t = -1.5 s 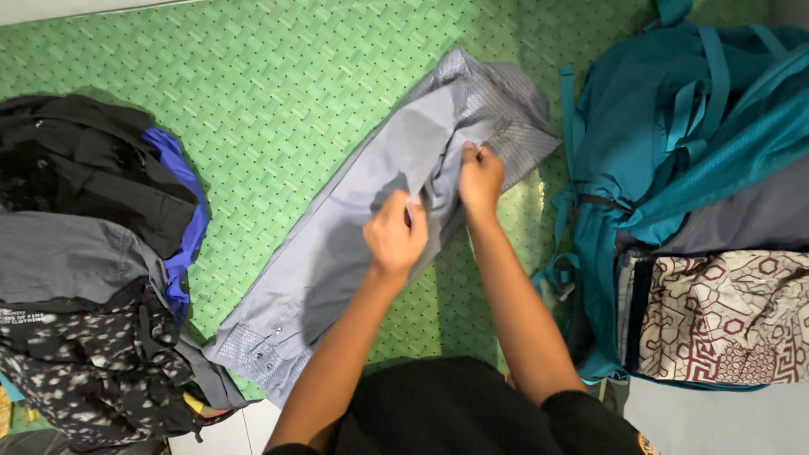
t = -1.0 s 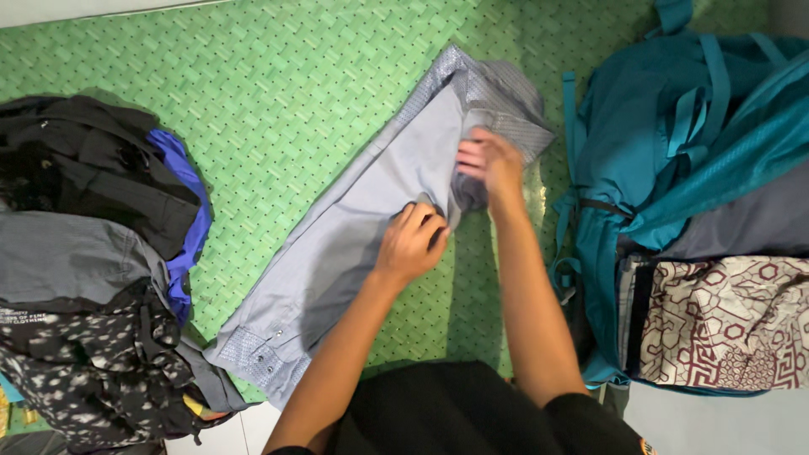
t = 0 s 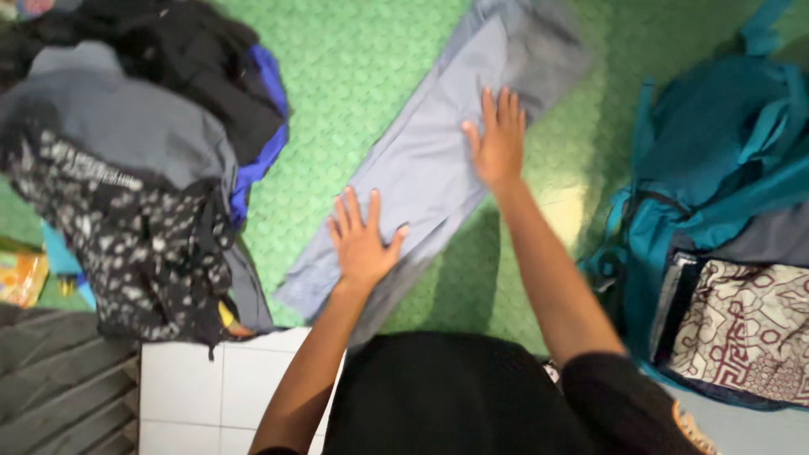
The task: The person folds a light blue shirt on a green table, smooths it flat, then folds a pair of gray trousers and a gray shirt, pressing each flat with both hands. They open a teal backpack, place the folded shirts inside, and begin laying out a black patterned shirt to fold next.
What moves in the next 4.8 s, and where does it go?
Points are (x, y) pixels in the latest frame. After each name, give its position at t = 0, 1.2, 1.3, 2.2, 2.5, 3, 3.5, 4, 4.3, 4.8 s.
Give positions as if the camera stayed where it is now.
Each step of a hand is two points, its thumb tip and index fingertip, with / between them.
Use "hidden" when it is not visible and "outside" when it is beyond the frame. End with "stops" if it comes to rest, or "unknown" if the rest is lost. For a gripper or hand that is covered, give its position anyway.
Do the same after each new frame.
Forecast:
light blue collared shirt: (430, 164) (428, 219) (436, 215) (434, 220) (448, 183) (447, 173) (442, 160) (440, 171) (424, 259) (413, 244)
left hand: (405, 230)/(372, 192) (339, 338)/(359, 319) (364, 312)/(366, 287) (402, 216)/(390, 187) (420, 134)/(410, 103) (426, 129)/(410, 97) (447, 186)/(444, 137) (403, 269)/(414, 240) (402, 250)/(399, 246) (375, 201)/(356, 197)
right hand: (466, 123)/(492, 88) (442, 339)/(415, 307) (450, 333)/(436, 309) (469, 229)/(470, 205) (506, 147)/(511, 125) (497, 139)/(516, 106) (452, 171)/(460, 131) (453, 271)/(435, 235) (447, 258)/(463, 266) (445, 220)/(462, 202)

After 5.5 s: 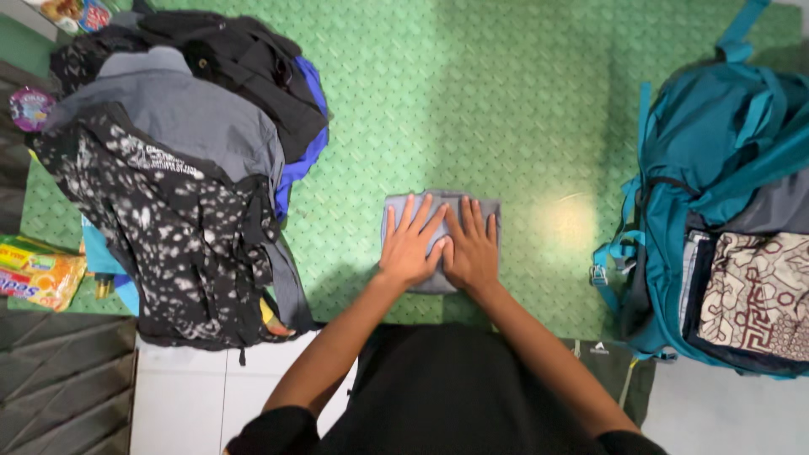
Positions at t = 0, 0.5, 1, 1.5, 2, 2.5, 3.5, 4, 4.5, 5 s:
light blue collared shirt: (440, 240) (449, 241) (450, 250) (453, 241) (458, 240) (456, 239) (463, 245) (664, 288) outside outside
left hand: (441, 245)/(442, 209) (410, 252)/(371, 228) (413, 254)/(420, 202) (404, 235)/(403, 210) (427, 214)/(420, 202) (426, 210)/(416, 185) (427, 245)/(398, 204) (573, 284)/(581, 228) (761, 323)/(775, 285) outside
right hand: (445, 243)/(449, 208) (417, 252)/(432, 223) (440, 251)/(454, 229) (518, 246)/(529, 231) (505, 219)/(516, 212) (499, 226)/(520, 204) (493, 259)/(512, 260) (647, 297)/(670, 295) outside outside

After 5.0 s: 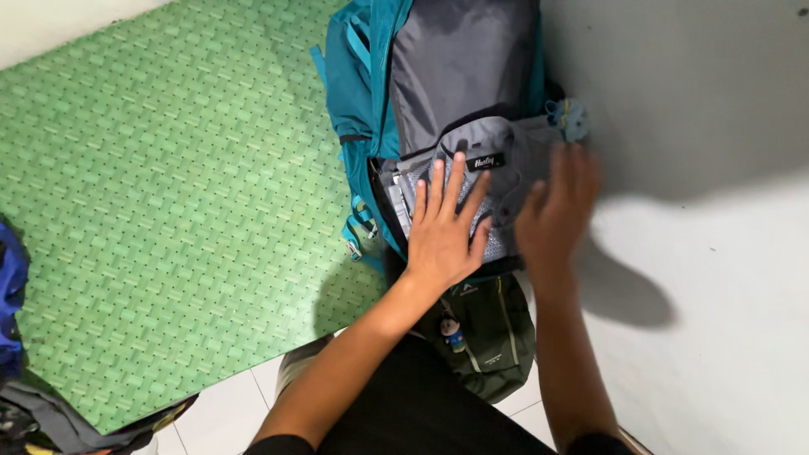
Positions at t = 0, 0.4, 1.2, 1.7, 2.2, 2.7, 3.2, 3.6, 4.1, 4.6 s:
light blue collared shirt: (480, 187) (477, 187) (367, 344) stops
gray long-sleeved shirt: (48, 411) (48, 411) (48, 411) (48, 411) outside outside outside outside outside outside
left hand: (484, 224)/(484, 175) (475, 209)/(468, 168) (198, 355)/(187, 333) outside outside outside outside outside outside outside
right hand: (532, 187)/(552, 147) (477, 197)/(483, 155) (248, 309)/(233, 297) outside/(17, 452) outside outside outside outside outside outside

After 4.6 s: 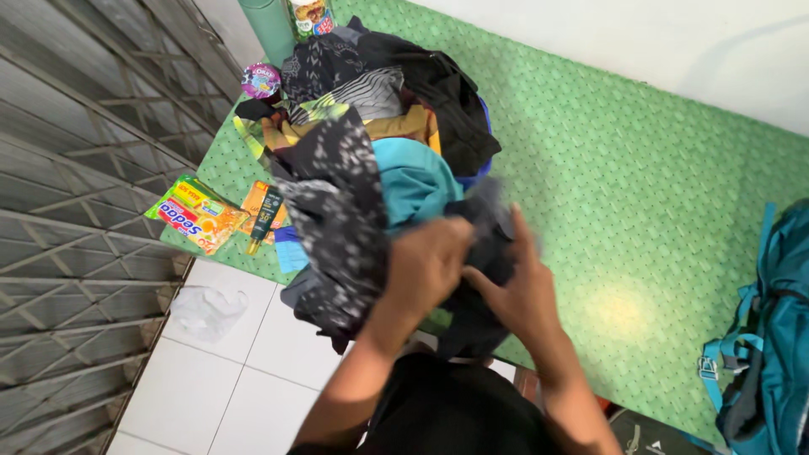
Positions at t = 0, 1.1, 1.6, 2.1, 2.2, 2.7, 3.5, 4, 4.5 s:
gray long-sleeved shirt: (480, 265) (593, 308) (639, 366) (717, 384) (754, 388) (662, 378) (650, 285) (656, 270) (647, 262)
black shirt with white speckles: (335, 215) (360, 195) (359, 172) stops
turquoise garment: (415, 179) (415, 179) (415, 179) (420, 205) (423, 208) (426, 210) (426, 210) (426, 210) (425, 230)
left hand: (465, 234)/(463, 232) (327, 155)/(325, 128) (494, 262)/(510, 247) (421, 248)/(435, 227) (424, 253)/(432, 231) (574, 335)/(589, 293) (581, 353)/(556, 301) (591, 260)/(615, 233) (444, 237)/(445, 215)
right hand: (476, 270)/(514, 219) (725, 338)/(697, 306) (781, 381)/(755, 352) outside outside (733, 377)/(756, 351) (632, 331)/(656, 298) (587, 314)/(606, 318) (483, 237)/(486, 199)

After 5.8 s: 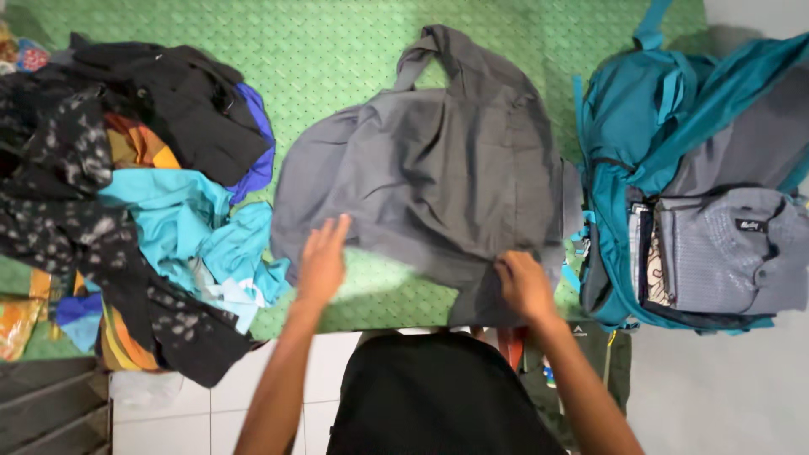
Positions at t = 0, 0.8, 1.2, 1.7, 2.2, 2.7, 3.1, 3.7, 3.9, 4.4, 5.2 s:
gray long-sleeved shirt: (436, 177) (429, 186) (429, 175) (422, 165) (424, 169) (418, 170) (414, 173) (414, 169) (407, 169) stops
left hand: (334, 252)/(343, 216) (414, 266)/(412, 255) (398, 213)/(387, 198) (371, 245)/(372, 236) (343, 239)/(323, 218) (299, 247)/(294, 240) (293, 263)/(283, 251) (234, 242)/(235, 247) (244, 247)/(238, 237) (259, 244)/(260, 246) (249, 257)/(236, 256)
right hand: (497, 265)/(500, 258) (482, 284)/(483, 280) (511, 177)/(512, 169) (493, 265)/(487, 257) (511, 150)/(531, 131) (538, 203)/(553, 195) (494, 211)/(494, 190) (443, 214)/(452, 202) (447, 212)/(458, 204) (442, 209)/(456, 205) (430, 210)/(448, 208)

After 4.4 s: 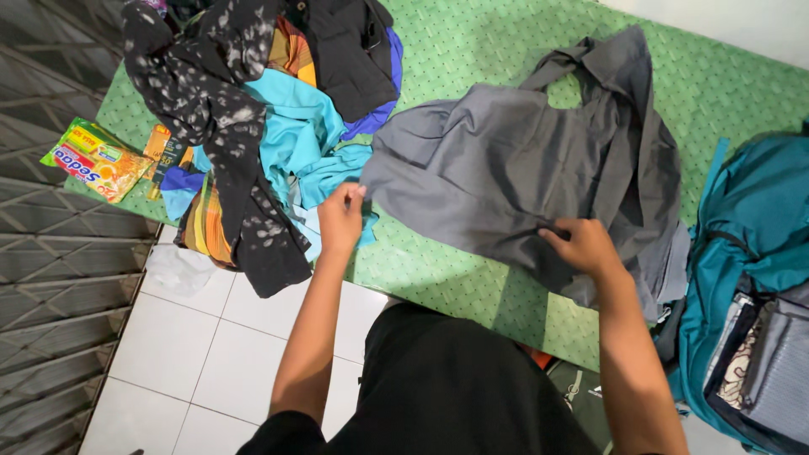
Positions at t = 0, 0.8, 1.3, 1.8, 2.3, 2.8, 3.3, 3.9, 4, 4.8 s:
gray long-sleeved shirt: (531, 183) (527, 180) (527, 177) (532, 181) (552, 195) (556, 195) (551, 203) (522, 188) stops
left hand: (360, 190)/(359, 192) (345, 197)/(333, 191) (360, 190)/(365, 170) (335, 198)/(332, 191) (506, 240)/(505, 224) (476, 208)/(452, 192) (459, 211)/(455, 195) (354, 198)/(328, 174) (342, 185)/(332, 179) (452, 216)/(450, 180)
right hand: (542, 233)/(556, 234) (532, 229)/(548, 234) (538, 225)/(549, 228) (542, 233)/(553, 231) (641, 296)/(671, 291) (658, 305)/(666, 312) (653, 296)/(671, 300) (523, 249)/(527, 241) (497, 232)/(500, 219) (473, 230)/(482, 212)

